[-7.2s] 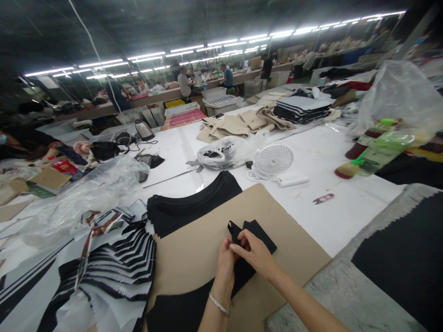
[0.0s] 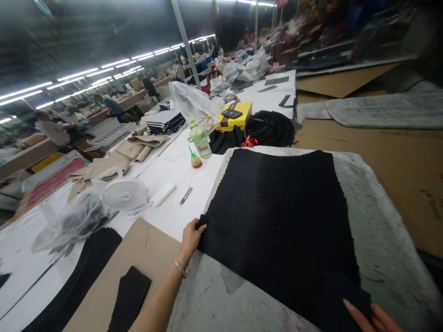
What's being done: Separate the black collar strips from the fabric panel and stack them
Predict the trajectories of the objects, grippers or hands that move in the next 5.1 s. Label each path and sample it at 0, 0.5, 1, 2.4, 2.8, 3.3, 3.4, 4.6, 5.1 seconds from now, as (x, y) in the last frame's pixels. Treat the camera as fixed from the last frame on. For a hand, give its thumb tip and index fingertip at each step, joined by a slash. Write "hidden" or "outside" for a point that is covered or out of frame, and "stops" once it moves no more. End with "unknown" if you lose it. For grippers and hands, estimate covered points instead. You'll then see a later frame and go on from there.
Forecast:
black curved collar strip: (267, 277) (267, 276) (260, 276) (268, 281) (261, 281) (253, 276) (254, 278) (276, 282) (251, 270)
left hand: (207, 225)/(201, 230) (206, 224)/(202, 228) (207, 227)/(201, 232) (206, 228)/(201, 230) (206, 228)/(199, 224) (232, 244)/(222, 229) (233, 244)/(222, 229) (229, 242)/(222, 232) (120, 311)/(114, 315)

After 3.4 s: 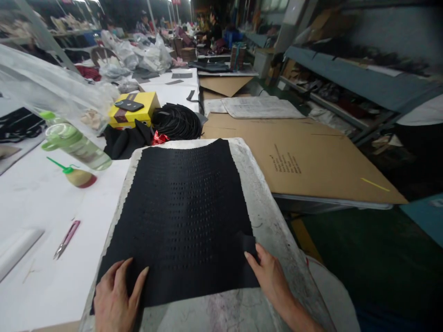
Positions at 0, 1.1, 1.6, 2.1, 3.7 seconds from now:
black curved collar strip: (183, 287) (200, 278) (176, 283) (176, 283) hidden
left hand: (144, 272)/(132, 259) (137, 275)/(127, 265) outside outside unknown
right hand: (248, 252)/(249, 255) (243, 270)/(237, 259) unknown

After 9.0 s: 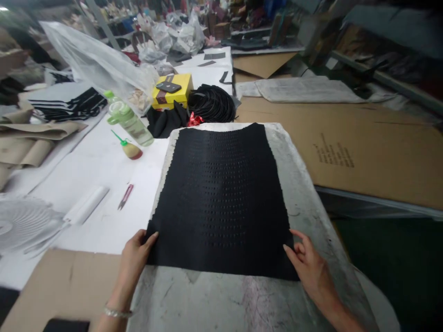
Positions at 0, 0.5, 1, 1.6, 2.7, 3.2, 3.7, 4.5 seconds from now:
black curved collar strip: (218, 261) (227, 260) (224, 260) (220, 261) (225, 264) (199, 256) (199, 256) hidden
left hand: (162, 231)/(153, 241) (157, 232)/(151, 240) (156, 231)/(149, 225) (185, 237)/(170, 225) (187, 240)/(172, 226) outside outside outside

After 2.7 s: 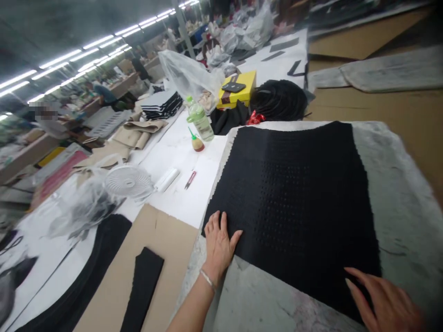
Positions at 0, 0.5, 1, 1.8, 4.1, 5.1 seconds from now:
black curved collar strip: (277, 267) (249, 248) (249, 248) hidden hidden hidden
left hand: (241, 229)/(228, 212) (156, 264)/(153, 263) (145, 270)/(140, 271) (119, 287)/(121, 289) unknown

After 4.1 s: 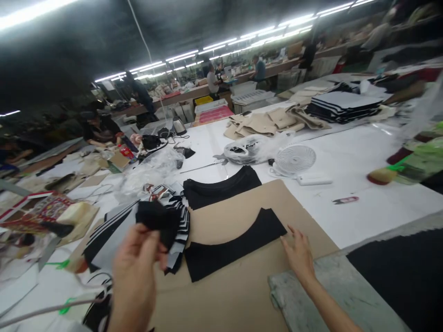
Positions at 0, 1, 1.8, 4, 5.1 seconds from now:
black curved collar strip: hidden (252, 331) outside outside outside
right hand: (282, 235)/(285, 227) outside outside outside unknown

